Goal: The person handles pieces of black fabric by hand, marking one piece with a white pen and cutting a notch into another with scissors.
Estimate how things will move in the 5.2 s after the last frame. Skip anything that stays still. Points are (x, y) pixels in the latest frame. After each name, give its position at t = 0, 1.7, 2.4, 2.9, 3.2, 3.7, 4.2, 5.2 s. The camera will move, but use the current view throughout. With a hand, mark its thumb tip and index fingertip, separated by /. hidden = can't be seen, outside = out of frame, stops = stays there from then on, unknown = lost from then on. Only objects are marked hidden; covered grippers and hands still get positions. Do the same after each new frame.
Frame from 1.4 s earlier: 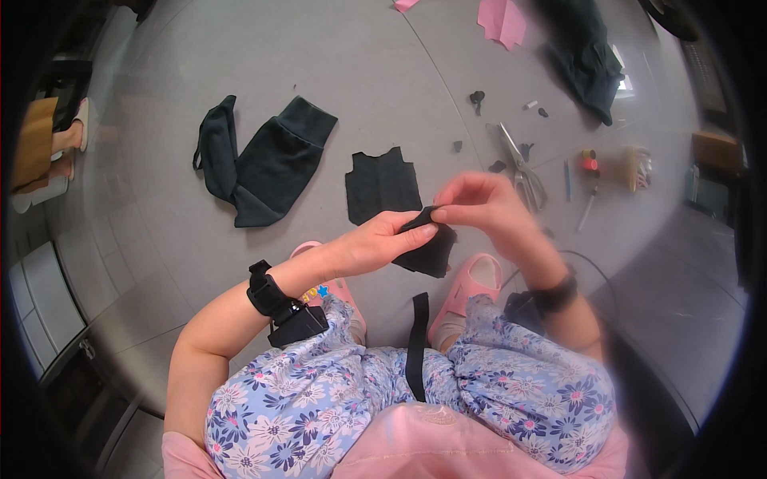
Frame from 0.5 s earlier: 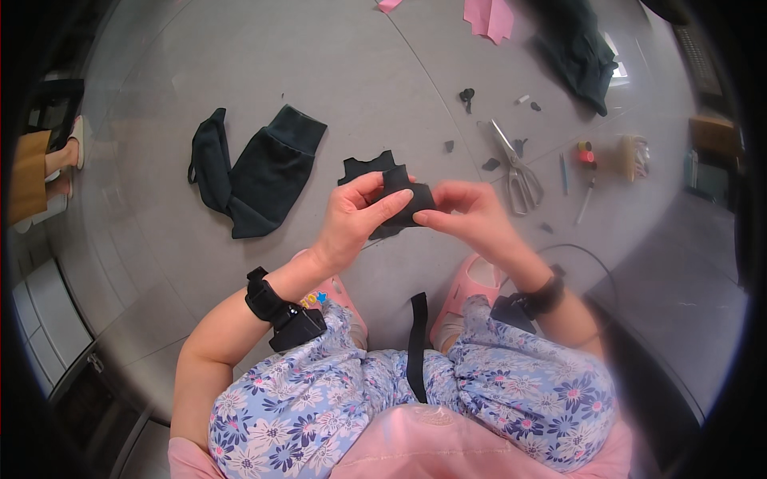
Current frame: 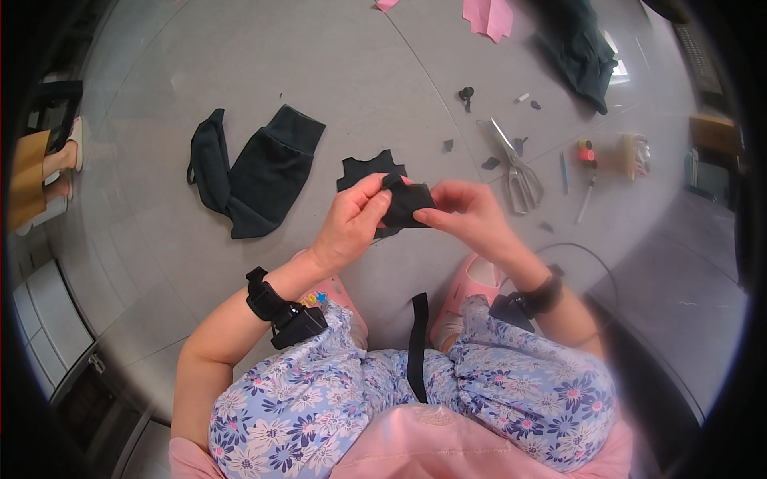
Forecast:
narrow black fabric piece: (404, 204) (435, 209) (436, 211) (436, 211) (439, 213) (434, 212) (439, 212) (441, 215)
white pen: (585, 200) (585, 200) (585, 200) (585, 200) (585, 200) (571, 187) (567, 193) (472, 196)
left hand: (391, 190)/(410, 190) (398, 205)/(425, 184) (395, 206)/(425, 192) (410, 215)/(423, 198) (414, 218)/(433, 201) (411, 219)/(436, 202) (414, 222)/(434, 188) (416, 225)/(438, 193)
right hand: (419, 214)/(429, 215) (447, 211)/(454, 205) (450, 201)/(453, 202) (449, 203)/(454, 203) (480, 196)/(487, 196) (560, 167)/(570, 166) (571, 192)/(568, 181) (451, 185)/(458, 184)

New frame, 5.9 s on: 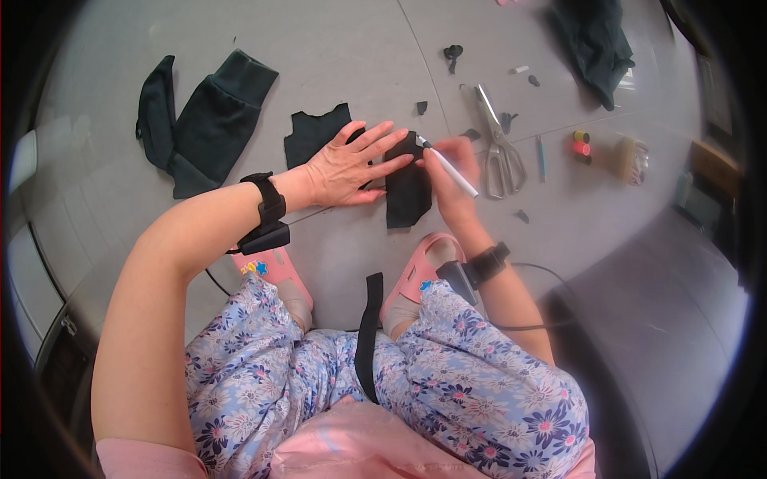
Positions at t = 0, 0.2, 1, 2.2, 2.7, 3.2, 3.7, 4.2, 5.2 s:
white pen: (447, 166) (447, 167) (448, 166) (449, 174) stops
right hand: (427, 151)/(434, 151) (427, 153)/(435, 152) (428, 150)/(434, 151) (427, 160)/(435, 162) (426, 161)/(431, 162) (425, 164)/(431, 165) (424, 166)/(431, 168) (426, 170)/(432, 171) (425, 164)/(431, 162)

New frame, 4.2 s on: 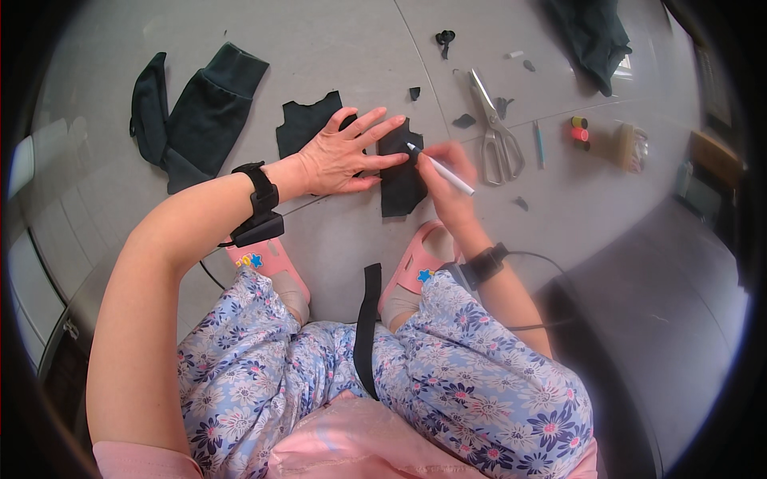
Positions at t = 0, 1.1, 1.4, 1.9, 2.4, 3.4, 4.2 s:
white pen: (442, 169) (441, 163) (446, 173) (454, 179) (456, 179) (439, 159) (441, 157)
right hand: (421, 157)/(428, 158) (421, 151)/(426, 149) (425, 160)/(431, 161) (433, 165)/(438, 169) (436, 164)/(440, 165) (420, 147)/(425, 144) (421, 144)/(426, 141)

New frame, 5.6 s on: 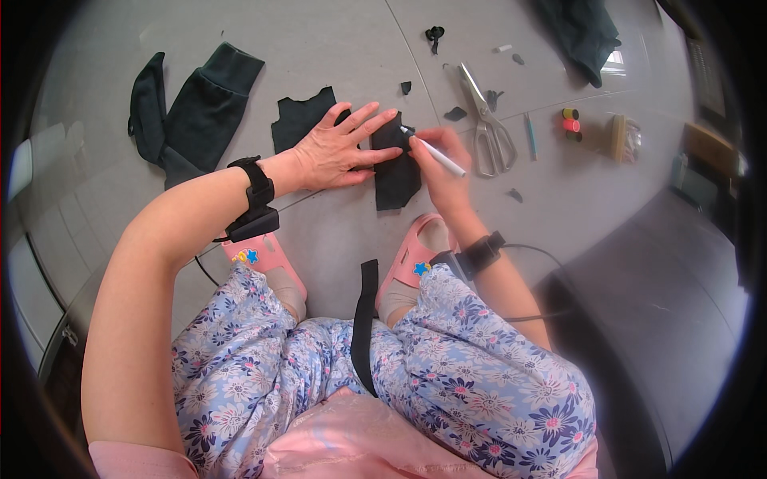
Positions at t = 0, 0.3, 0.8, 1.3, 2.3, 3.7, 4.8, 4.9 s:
white pen: (434, 152) (450, 163) (448, 162) (491, 171) (530, 166) (517, 160) stops
left hand: (368, 172)/(396, 154) (368, 172)/(398, 153) (367, 172)/(399, 154) (361, 172)/(397, 156) (359, 186)/(361, 180) (384, 188)/(380, 194) (380, 186)/(373, 199) (379, 185)/(372, 197)
right hand: (415, 140)/(420, 140) (429, 149)/(433, 150) (429, 149)/(432, 151) (475, 147)/(484, 137) (510, 162)/(519, 153) (436, 167)/(433, 171) (427, 173)/(432, 171) (425, 167)/(433, 165)

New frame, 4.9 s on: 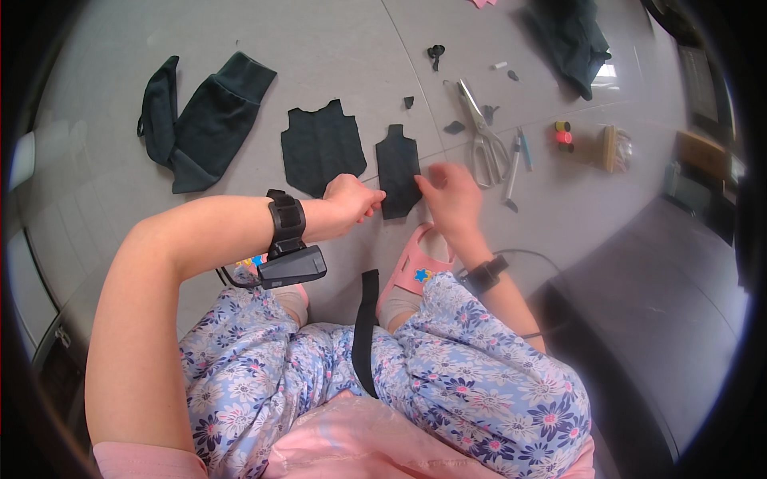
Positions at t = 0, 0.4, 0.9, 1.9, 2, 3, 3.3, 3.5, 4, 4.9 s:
narrow black fabric piece: (398, 171) (396, 170) (392, 184) (396, 176) (396, 176) (402, 194) (403, 194) (403, 195) (405, 199) (329, 144)
silver scissors: (483, 132) (483, 132) (483, 132) (483, 132) (483, 132) (483, 132) (483, 132) (483, 132) (483, 132) (481, 149)
left hand: (381, 196)/(374, 208) (394, 183)/(373, 206) (395, 143)/(410, 169) (406, 167)/(413, 167) (405, 166)/(413, 166) (410, 179)/(422, 183) (414, 178)/(425, 185) (414, 179)/(427, 186) (418, 181)/(428, 192) (342, 118)/(364, 129)
right hand: (426, 179)/(434, 177) (414, 183)/(421, 181) (409, 187)/(400, 174) (418, 172)/(424, 169) (418, 172)/(425, 168) (422, 173)/(422, 170) (426, 168)/(422, 166) (427, 168)/(421, 165) (426, 166)/(419, 165) (483, 172)/(495, 171)

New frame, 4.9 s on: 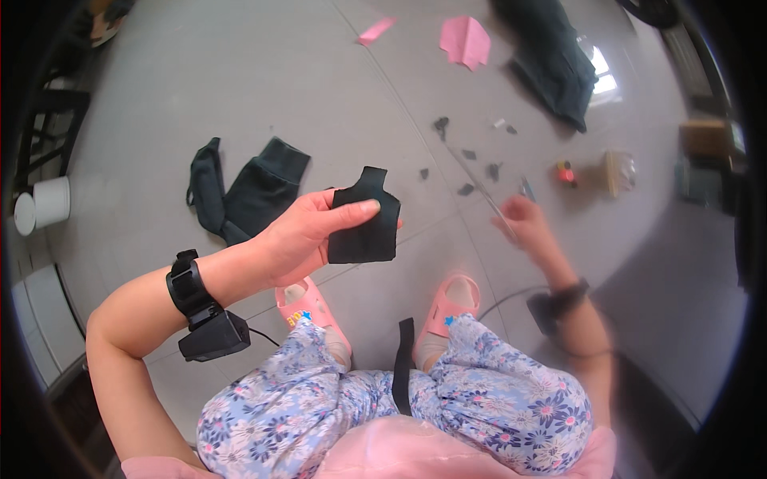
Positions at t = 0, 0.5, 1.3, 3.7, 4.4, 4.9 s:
narrow black fabric piece: (366, 223) (340, 229) (337, 232) (347, 252) (347, 241) (347, 227)
silver scissors: (489, 201) (430, 265) (414, 262) (421, 272) (416, 270) (422, 257)
left hand: (373, 204)/(389, 207) (348, 232)/(358, 204) (343, 235)/(358, 206) (340, 233)/(364, 236) (338, 224)/(364, 222) (340, 208)/(369, 209)
right hand: (493, 221)/(504, 218) (448, 305)/(453, 287) (428, 299)/(454, 295) (435, 310)/(466, 302) (428, 308)/(447, 308) (425, 292)/(463, 298)

